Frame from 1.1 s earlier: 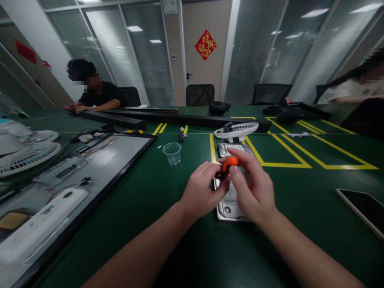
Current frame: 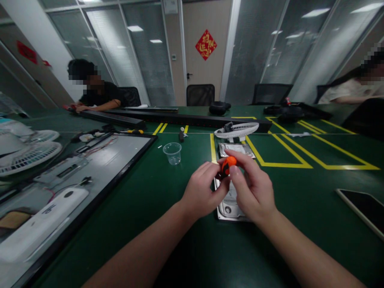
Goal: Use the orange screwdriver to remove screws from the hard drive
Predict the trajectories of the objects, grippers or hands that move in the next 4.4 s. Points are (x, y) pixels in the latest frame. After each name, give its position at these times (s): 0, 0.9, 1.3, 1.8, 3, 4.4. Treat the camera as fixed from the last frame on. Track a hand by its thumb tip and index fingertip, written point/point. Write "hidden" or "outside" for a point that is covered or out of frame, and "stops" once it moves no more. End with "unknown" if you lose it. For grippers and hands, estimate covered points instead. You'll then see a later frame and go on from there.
right hand: (231, 170)/(226, 152) (225, 171)/(228, 159) (225, 169)/(228, 158) (226, 170)/(228, 159) (226, 171)/(229, 157) (228, 170)/(225, 153)

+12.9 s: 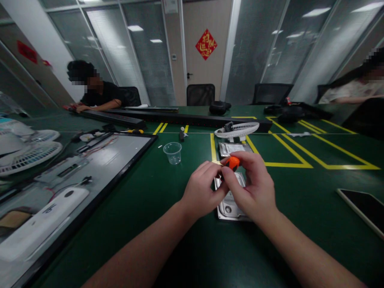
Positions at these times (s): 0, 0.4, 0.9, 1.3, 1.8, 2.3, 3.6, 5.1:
left hand: (228, 179)/(226, 179) (229, 180)/(230, 177) (229, 178)/(229, 180) (229, 178)/(227, 179) (228, 177)/(226, 178) (226, 177)/(225, 176) (226, 175)/(225, 173) (224, 177)/(223, 172)

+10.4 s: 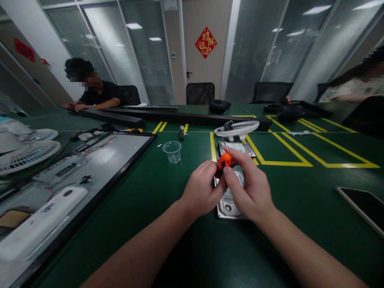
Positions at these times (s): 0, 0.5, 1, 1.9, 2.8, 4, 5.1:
left hand: (226, 175)/(222, 180) (225, 176)/(224, 179) (227, 175)/(224, 180) (223, 175)/(224, 172) (225, 176)/(223, 170) (223, 176)/(224, 173) (225, 176)/(222, 173)

